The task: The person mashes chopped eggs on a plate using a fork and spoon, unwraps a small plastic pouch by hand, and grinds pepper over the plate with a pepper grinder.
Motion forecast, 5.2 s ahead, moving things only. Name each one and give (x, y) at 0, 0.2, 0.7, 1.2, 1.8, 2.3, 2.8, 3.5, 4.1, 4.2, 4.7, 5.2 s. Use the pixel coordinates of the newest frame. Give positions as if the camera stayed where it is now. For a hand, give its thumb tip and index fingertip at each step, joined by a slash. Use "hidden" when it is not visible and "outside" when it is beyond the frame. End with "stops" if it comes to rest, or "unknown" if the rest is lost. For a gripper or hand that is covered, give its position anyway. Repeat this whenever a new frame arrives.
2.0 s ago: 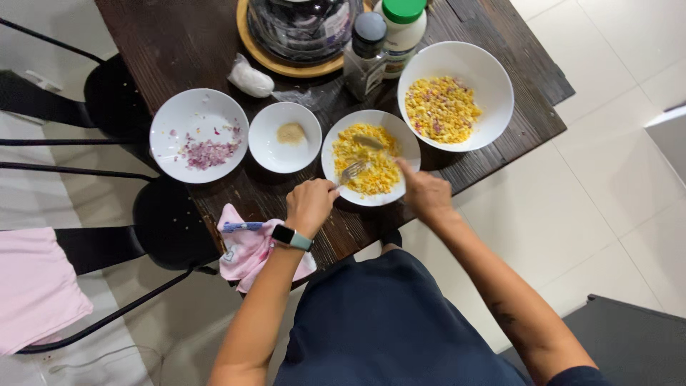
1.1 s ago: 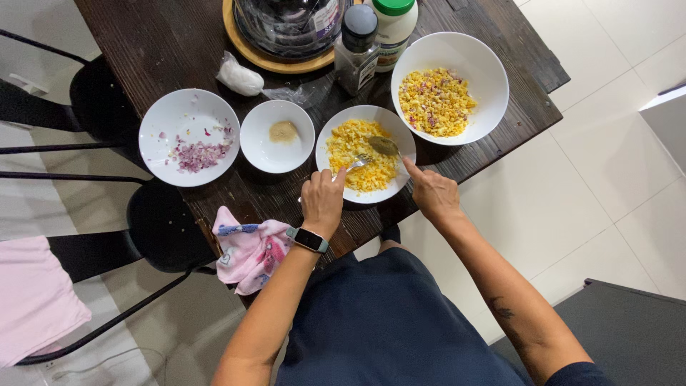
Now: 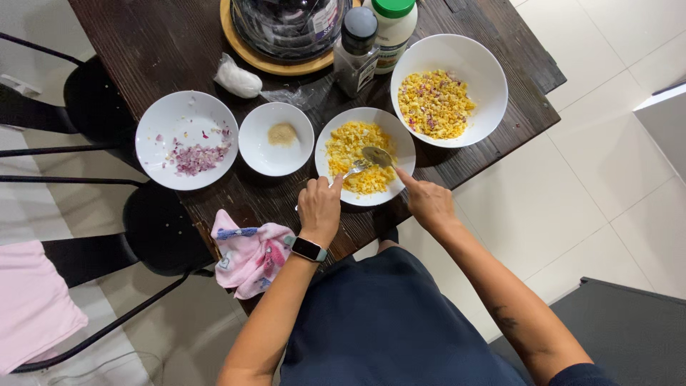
metal fork: (344, 176) (341, 178) (351, 179) (344, 181) (327, 197) (323, 201) (325, 199) (323, 188) (320, 184) stops
metal spoon: (394, 167) (397, 158) (402, 164) (404, 176) (385, 156) (387, 172) (374, 174) (378, 171) (386, 169) (385, 164) (364, 158) (388, 152)
left hand: (332, 188)/(338, 174) (329, 191)/(337, 175) (337, 192)/(344, 178) (332, 194)/(339, 179) (313, 216)/(320, 201) (308, 215)/(315, 201) (312, 213)/(318, 201) (311, 205)/(317, 187) (307, 203)/(313, 184) stops
right hand: (413, 187)/(400, 168) (415, 182)/(402, 160) (420, 186)/(407, 166) (420, 192)/(410, 175) (409, 182)/(389, 161) (405, 189)/(390, 168) (396, 191)/(375, 171) (398, 188)/(382, 171) (407, 187)/(387, 166) (407, 184)/(388, 165) (386, 175)/(364, 156) (408, 172)/(387, 152)

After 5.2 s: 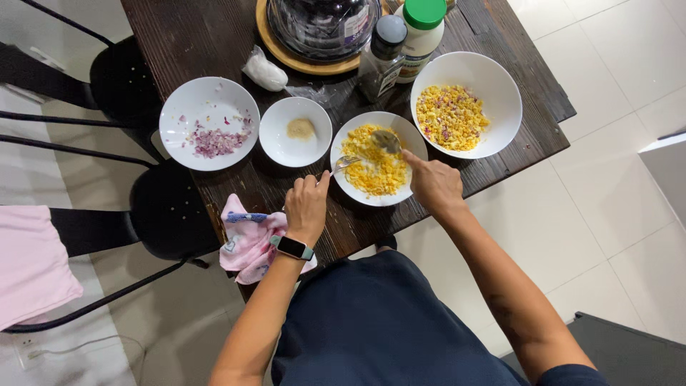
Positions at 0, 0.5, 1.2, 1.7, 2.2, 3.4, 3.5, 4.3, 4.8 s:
metal fork: (332, 173) (336, 169) (337, 168) (338, 191) (339, 186) (335, 178) (334, 182) (339, 181) (350, 181)
metal spoon: (403, 152) (412, 159) (389, 163) (409, 134) (406, 158) (404, 155) (402, 162) (416, 180) (411, 159)
left hand: (319, 189)/(326, 171) (323, 183)/(330, 167) (323, 182)/(330, 165) (320, 201)/(333, 193) (324, 197)/(335, 188) (320, 190)/(332, 177) (319, 192)/(329, 179) (322, 194)/(334, 181) (332, 195)/(345, 181)
right hand: (421, 173)/(403, 152) (427, 179)/(413, 160) (406, 184)/(392, 162) (425, 159)/(413, 135) (422, 178)/(414, 168) (419, 175)/(407, 158) (417, 181)/(405, 161) (430, 193)/(420, 179) (429, 182)/(412, 163)

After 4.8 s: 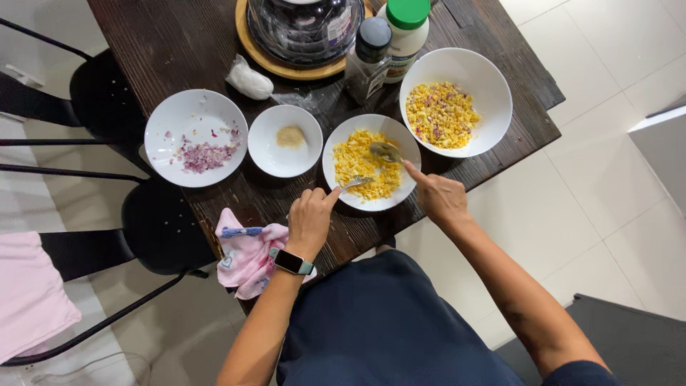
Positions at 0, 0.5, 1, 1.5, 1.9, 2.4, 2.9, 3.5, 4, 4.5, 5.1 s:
metal fork: (343, 188) (348, 180) (333, 184) (334, 195) (323, 190) (325, 183) (337, 183) (368, 171) (392, 181) (402, 179) (396, 180)
metal spoon: (403, 161) (404, 171) (405, 165) (399, 161) (394, 165) (386, 164) (411, 148) (408, 159) stops
left hand: (325, 203)/(338, 188) (335, 193)/(343, 178) (317, 201)/(328, 184) (315, 208)/(329, 196) (305, 207)/(316, 191) (311, 208)/(316, 186) (330, 205)/(334, 194) (379, 185)/(377, 176) (357, 201)/(343, 178) (352, 207)/(328, 177) (351, 208)/(330, 179)
right hand: (423, 183)/(405, 165) (419, 190)/(406, 174) (422, 190)/(409, 168) (417, 180)/(402, 161) (410, 190)/(394, 168) (400, 183)/(389, 168) (422, 168)/(419, 157) (398, 193)/(401, 165) (410, 194)/(401, 183) (415, 182)/(406, 176) (407, 181)/(397, 177)

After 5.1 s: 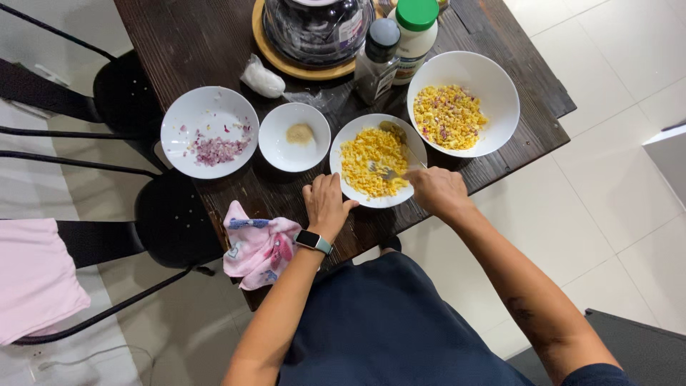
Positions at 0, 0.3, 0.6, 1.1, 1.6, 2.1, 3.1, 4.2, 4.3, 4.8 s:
metal fork: (402, 177) (386, 170) (394, 176) (407, 186) (389, 182) (398, 182) (384, 174) (390, 180) (379, 183) (377, 175)
right hand: (413, 179)/(404, 174) (395, 181)/(388, 174) (406, 183)/(398, 176) (425, 194)/(416, 186) (404, 199)/(394, 185) (420, 191)/(405, 182) (404, 191)/(390, 174) (407, 202)/(396, 181) (402, 204)/(386, 181) (398, 195)/(382, 173)

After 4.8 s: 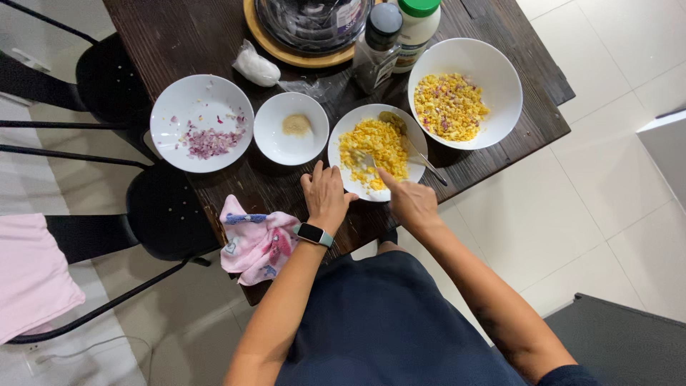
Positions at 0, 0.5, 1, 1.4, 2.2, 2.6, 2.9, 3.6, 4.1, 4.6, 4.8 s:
metal fork: (377, 169) (384, 164) (377, 172) (397, 174) (397, 175) (397, 178) (394, 173) (388, 178) (389, 177) (383, 176) (391, 175)
right hand: (399, 190)/(383, 168) (402, 191)/(388, 165) (395, 193)/(379, 168) (412, 199)/(401, 177) (414, 199)/(400, 176) (411, 197)/(401, 178) (409, 194)/(397, 175) (406, 202)/(390, 176) (410, 194)/(390, 174) (406, 197)/(387, 177) (410, 197)/(394, 174)

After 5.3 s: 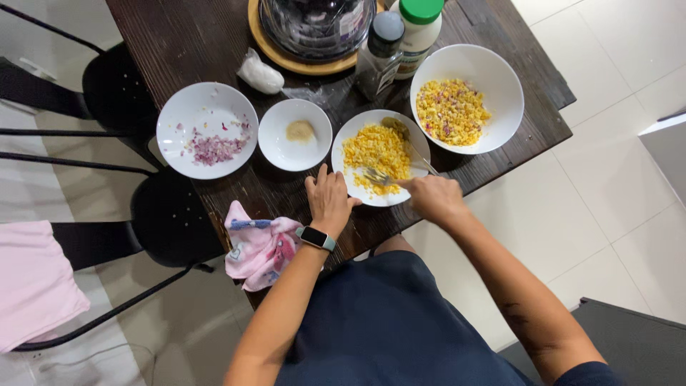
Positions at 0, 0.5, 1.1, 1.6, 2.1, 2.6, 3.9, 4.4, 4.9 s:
metal fork: (397, 182) (392, 177) (394, 179) (396, 172) (406, 179) (390, 184) (397, 178) (401, 182) (407, 166)
right hand: (418, 192)/(398, 180) (411, 189)/(392, 171) (409, 201)/(397, 176) (413, 200)/(397, 171) (427, 203)/(407, 178) (409, 209)/(395, 185) (420, 198)/(400, 175) (421, 204)/(404, 178) (423, 194)/(413, 167)

